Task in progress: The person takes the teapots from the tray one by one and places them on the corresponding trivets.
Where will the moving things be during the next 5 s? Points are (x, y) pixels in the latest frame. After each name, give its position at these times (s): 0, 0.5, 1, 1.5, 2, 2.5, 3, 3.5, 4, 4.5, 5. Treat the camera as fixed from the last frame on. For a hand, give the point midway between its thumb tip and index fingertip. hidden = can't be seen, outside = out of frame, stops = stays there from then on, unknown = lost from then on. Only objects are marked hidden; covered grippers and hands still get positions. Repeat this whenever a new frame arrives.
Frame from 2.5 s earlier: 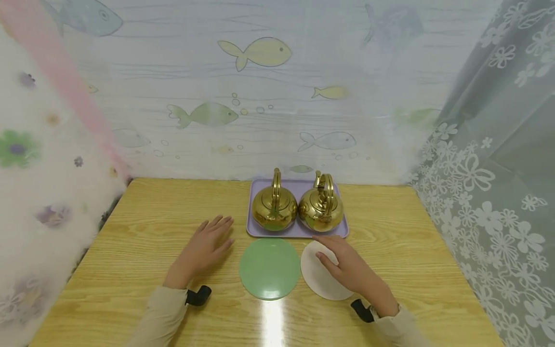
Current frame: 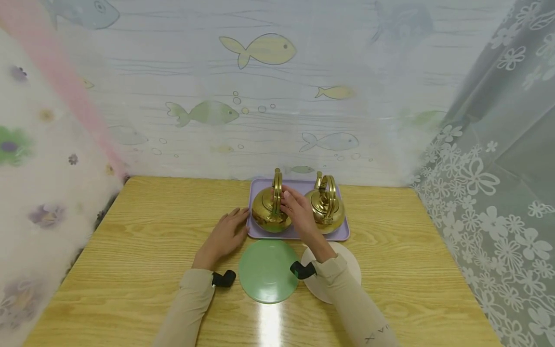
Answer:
golden teapot: (273, 208) (273, 208) (273, 208) (273, 208) (272, 209) (272, 211) (273, 212) (275, 215) (280, 222) (281, 233) (279, 241)
right hand: (278, 187) (277, 186) (276, 184) (275, 184) (274, 185) (271, 189) (273, 189) (276, 194) (284, 203) (286, 213) (286, 221)

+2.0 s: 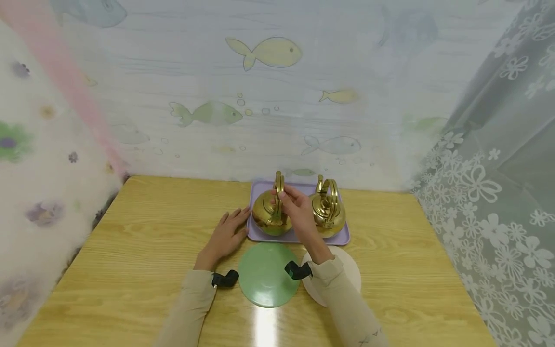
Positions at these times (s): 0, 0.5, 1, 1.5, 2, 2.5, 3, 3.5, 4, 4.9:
golden teapot: (273, 211) (273, 213) (275, 214) (277, 218) (282, 225) (283, 236) (281, 244) (276, 248) (275, 253) (276, 263)
right hand: (276, 188) (274, 192) (275, 192) (279, 197) (286, 206) (289, 216) (289, 224) (283, 228) (283, 232) (283, 244)

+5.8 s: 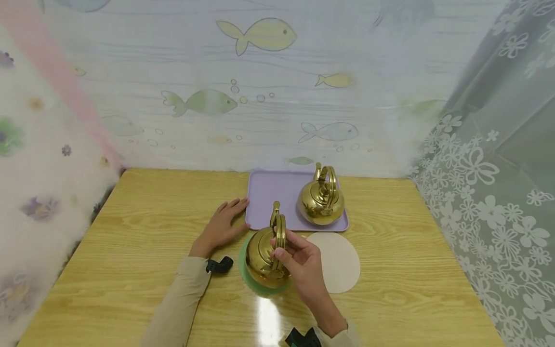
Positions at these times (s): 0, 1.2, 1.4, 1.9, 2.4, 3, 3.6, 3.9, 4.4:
right hand: (274, 240) (266, 243) (265, 244) (264, 248) (263, 247) (265, 249) (265, 252) (267, 255) (272, 263)

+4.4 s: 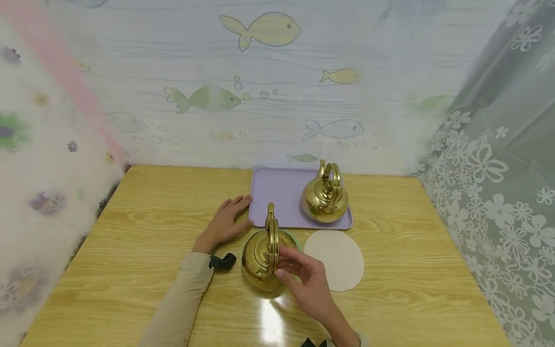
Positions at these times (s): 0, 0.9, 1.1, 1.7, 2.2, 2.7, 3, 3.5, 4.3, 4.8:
right hand: (275, 260) (281, 267) (284, 266) (296, 257) (304, 249) (312, 247) (312, 248) (316, 244) (317, 225) (320, 217)

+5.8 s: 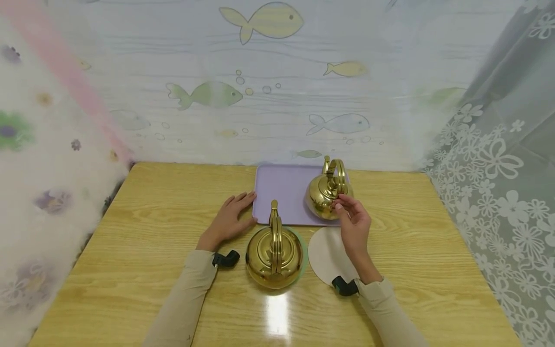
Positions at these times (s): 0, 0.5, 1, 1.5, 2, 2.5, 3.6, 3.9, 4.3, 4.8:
right hand: (335, 201) (344, 196) (349, 189) (348, 184) (347, 179) (346, 176) (336, 172) stops

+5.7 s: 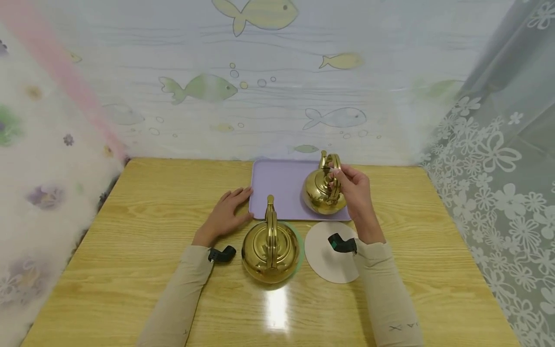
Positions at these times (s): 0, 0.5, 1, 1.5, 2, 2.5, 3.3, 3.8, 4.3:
golden teapot: (325, 190) (325, 191) (324, 190) (328, 193) (328, 195) (327, 196) (326, 202) (325, 205) (325, 208)
right hand: (331, 168) (330, 167) (330, 166) (335, 168) (334, 169) (333, 170) (332, 175) (333, 178) (333, 181)

